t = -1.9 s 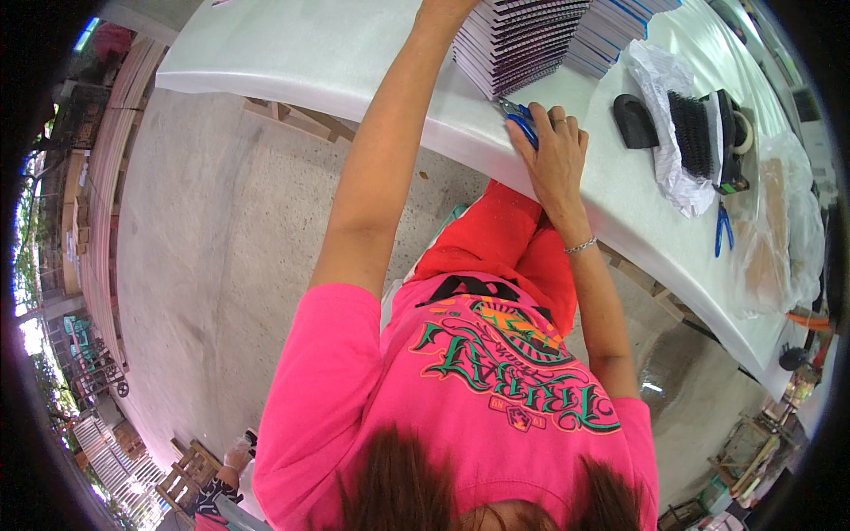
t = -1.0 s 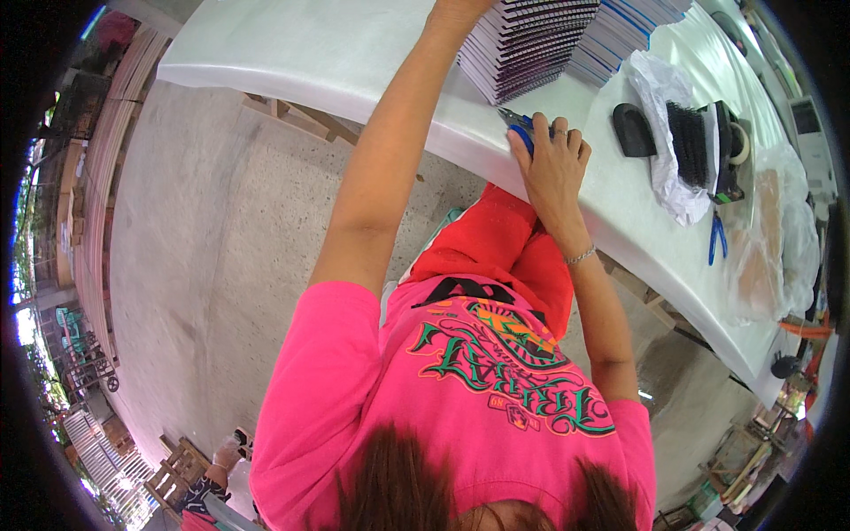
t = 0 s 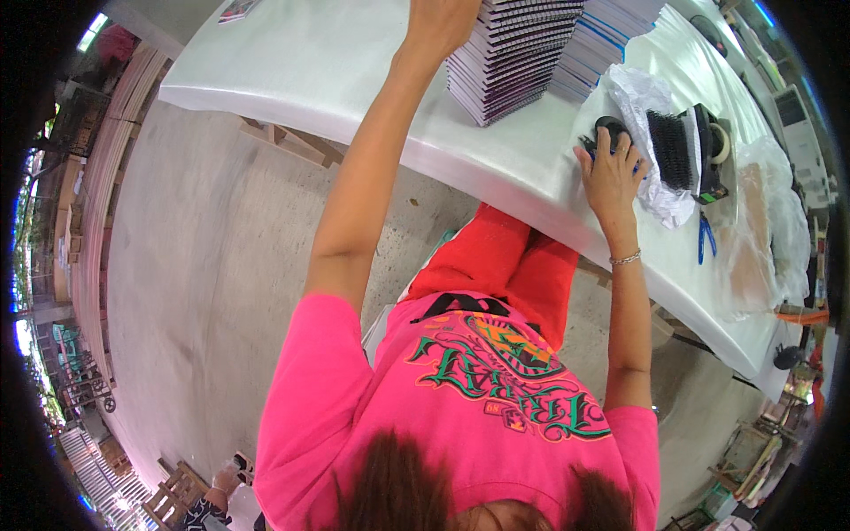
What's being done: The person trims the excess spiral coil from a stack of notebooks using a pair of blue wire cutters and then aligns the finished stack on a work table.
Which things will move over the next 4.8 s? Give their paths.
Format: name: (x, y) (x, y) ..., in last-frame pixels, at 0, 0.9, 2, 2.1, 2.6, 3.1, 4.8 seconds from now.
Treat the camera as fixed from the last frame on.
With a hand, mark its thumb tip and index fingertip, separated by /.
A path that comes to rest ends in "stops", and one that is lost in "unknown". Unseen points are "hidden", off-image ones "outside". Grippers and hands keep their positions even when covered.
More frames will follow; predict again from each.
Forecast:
blue wire cutters: (598, 150) (613, 170) (613, 170) (613, 170) (613, 170) (613, 170) (633, 163)
stack of purple spiral notebooks: (507, 53) (506, 38) (505, 43) (505, 43) (511, 45) (499, 48) (575, 29)
left hand: outside (487, 128)/(431, 57) (440, 94)/(433, 56) (441, 94)/(430, 64) (491, 149)/(449, 99) (456, 129)/(444, 77) (442, 60)/(428, 30)
right hand: (577, 145)/(600, 131) (537, 102)/(527, 86) (516, 149)/(533, 132) (552, 136)/(559, 124) (556, 94)/(528, 103) (526, 118)/(504, 120) (610, 170)/(621, 143)

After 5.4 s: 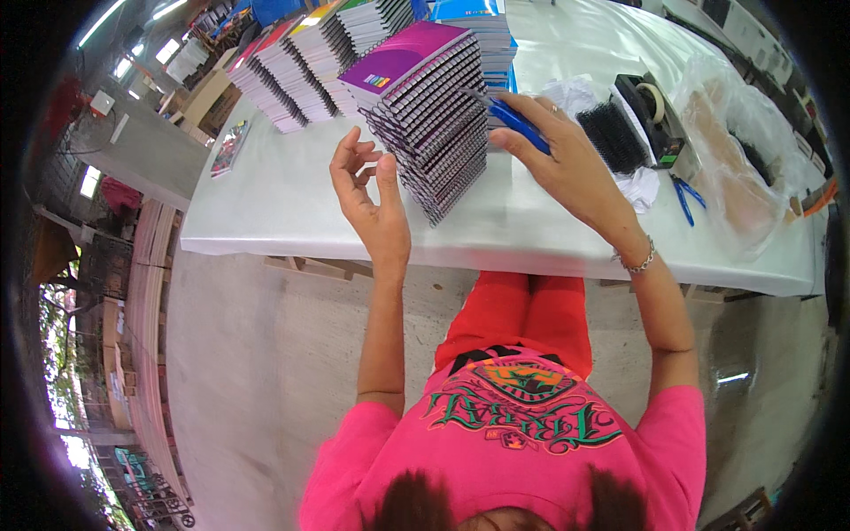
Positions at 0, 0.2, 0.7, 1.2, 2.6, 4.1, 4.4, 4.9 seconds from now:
blue wire cutters: (511, 118) (487, 100) (469, 99) (450, 104) (460, 119) (456, 126) (465, 130) (455, 137)
bunch of black coil offcuts: hidden hidden hidden hidden (373, 132) (378, 143) (369, 146) (382, 148)
left hand: (382, 155)/(355, 130) (378, 135)/(355, 113) (381, 114)/(368, 97) (378, 115)/(371, 98) (381, 118)/(380, 115) (387, 128)/(385, 119) (375, 133)/(374, 121) (392, 131)/(386, 120)
right hand: (495, 132)/(498, 106) (465, 127)/(471, 78) (441, 124)/(455, 75) (427, 123)/(458, 94) (433, 134)/(458, 106) (433, 141)/(457, 107) (444, 143)/(469, 111) (440, 148)/(463, 120)

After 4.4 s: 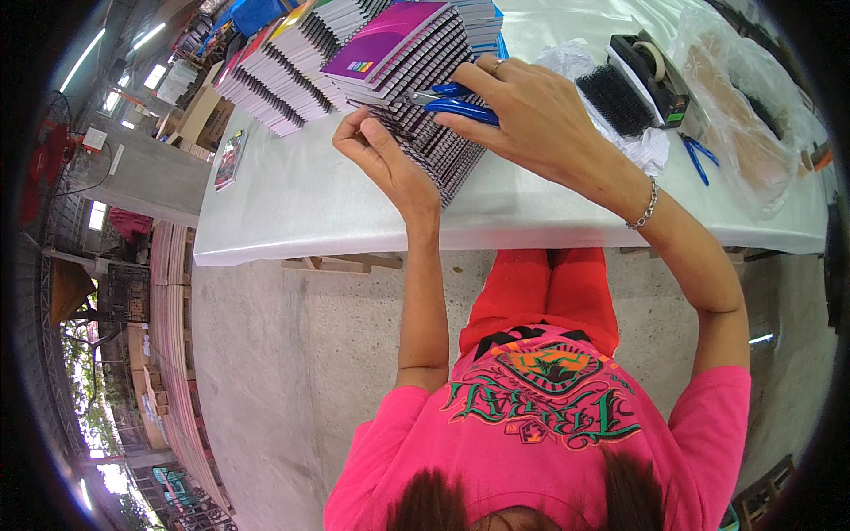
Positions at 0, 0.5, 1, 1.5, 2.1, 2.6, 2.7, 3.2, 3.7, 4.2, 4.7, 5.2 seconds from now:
blue wire cutters: (448, 101) (440, 109) (450, 112) (455, 115) (446, 119) (463, 123) (467, 126) (453, 130) (470, 130) (457, 136) (466, 142) (460, 146)
bunch of black coil offcuts: (364, 135) (378, 136) (374, 141) (372, 147) (385, 148) (378, 156) (375, 156) (394, 158) (381, 158) (400, 160) (394, 163) (398, 170)
left hand: (367, 122)/(367, 110) (385, 117)/(378, 107) (376, 129)/(368, 114) (375, 133)/(375, 123) (393, 135)/(384, 127) (381, 141)/(379, 130) (377, 144)/(375, 129) (399, 143)/(394, 131) (389, 147)/(387, 135) (410, 145)/(396, 136) (402, 155)/(394, 141) (405, 153)/(399, 143)
right hand: (441, 122)/(462, 86) (437, 128)/(458, 97) (446, 135)/(457, 90) (445, 138)/(469, 109) (448, 139)/(462, 98) (454, 145)/(474, 112) (458, 144)/(473, 106) (451, 149)/(461, 107) (461, 151)/(476, 113) (456, 155)/(473, 124) (460, 160)/(472, 119) (456, 164)/(474, 137)

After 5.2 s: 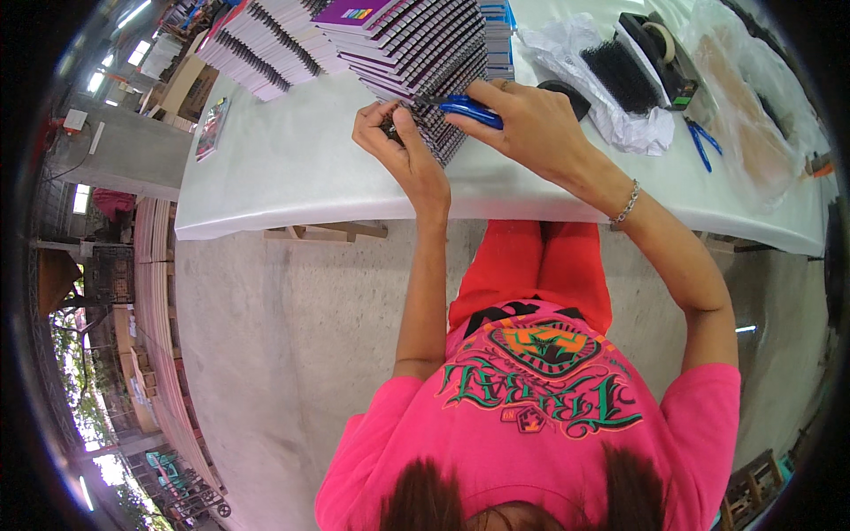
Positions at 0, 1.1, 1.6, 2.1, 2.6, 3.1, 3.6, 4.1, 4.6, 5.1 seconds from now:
blue wire cutters: (461, 108) (477, 114) (459, 112) (475, 113) (461, 118) (472, 122) (463, 125) (469, 126) (477, 131) (464, 136)
bunch of black coil offcuts: (392, 130) (391, 133) (402, 130) (401, 130) (403, 137) (401, 133) (405, 140) (408, 141) (401, 144) (411, 148)
left hand: (401, 112)/(393, 102) (392, 121)/(394, 109) (413, 116)/(393, 107) (392, 126)/(385, 114) (412, 127)/(399, 117) (397, 132)/(386, 118) (413, 132)/(401, 123) (421, 135)/(402, 124) (405, 137)/(394, 128) (420, 139)/(403, 129)
right hand: (456, 126)/(477, 98) (464, 130)/(483, 99) (455, 132)/(470, 91) (464, 130)/(483, 99) (454, 135)/(467, 100) (464, 138)/(479, 103) (456, 141)/(472, 115) (462, 144)/(474, 107) (466, 147)/(483, 117) (457, 150)/(472, 124)

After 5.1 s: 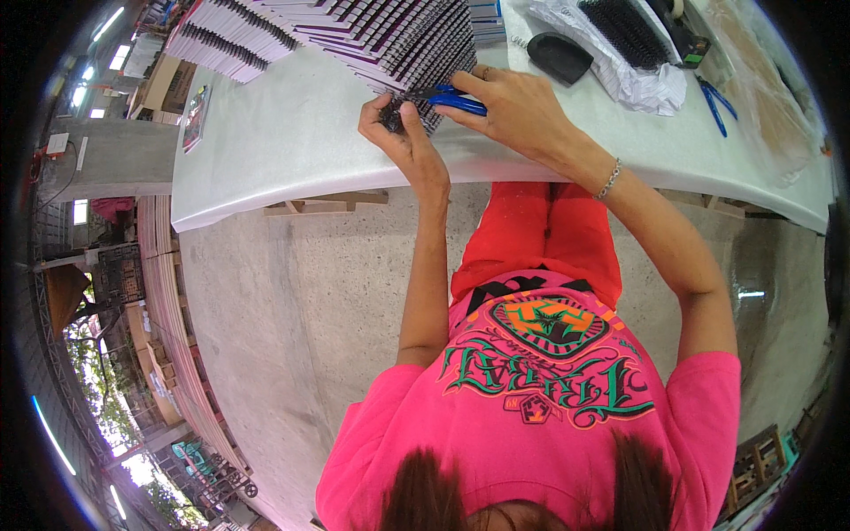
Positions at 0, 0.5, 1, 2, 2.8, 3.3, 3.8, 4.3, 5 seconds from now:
blue wire cutters: (450, 98) (459, 98) (456, 102) (467, 104) (469, 110) (464, 110) (462, 112) (464, 117) (469, 118)
bunch of black coil offcuts: (393, 115) (393, 116) (396, 118) (397, 123) (401, 125) stops
left hand: (401, 105)/(383, 96) (399, 111)/(378, 99) (402, 111)/(386, 103) (400, 118)/(387, 109) (403, 117)/(390, 109) (421, 118)/(402, 108) (421, 117)/(410, 111) (408, 117)/(392, 110) (410, 117)/(398, 113)
right hand: (443, 113)/(459, 84) (453, 117)/(467, 79) (446, 118)/(461, 91) (456, 121)/(472, 92) (457, 124)/(472, 99) (458, 127)/(472, 91) (454, 126)/(465, 95) (459, 131)/(475, 99) (461, 130)/(478, 108)

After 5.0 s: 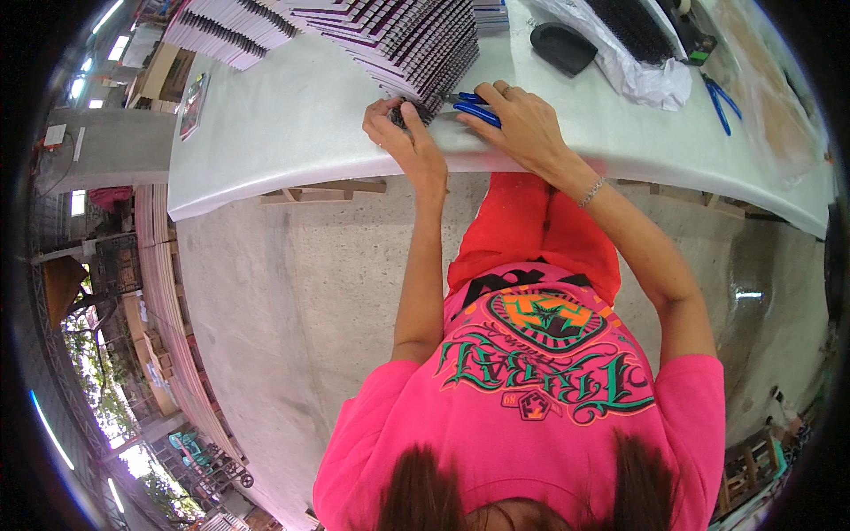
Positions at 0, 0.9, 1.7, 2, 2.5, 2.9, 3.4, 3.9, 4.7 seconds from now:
left hand: (408, 104)/(396, 100) (423, 112)/(409, 105) (423, 113)/(411, 105) (416, 113)/(399, 103) (431, 116)/(415, 107) (422, 116)/(407, 105) (433, 118)/(416, 107) (424, 117)/(412, 106) (433, 119)/(416, 108)

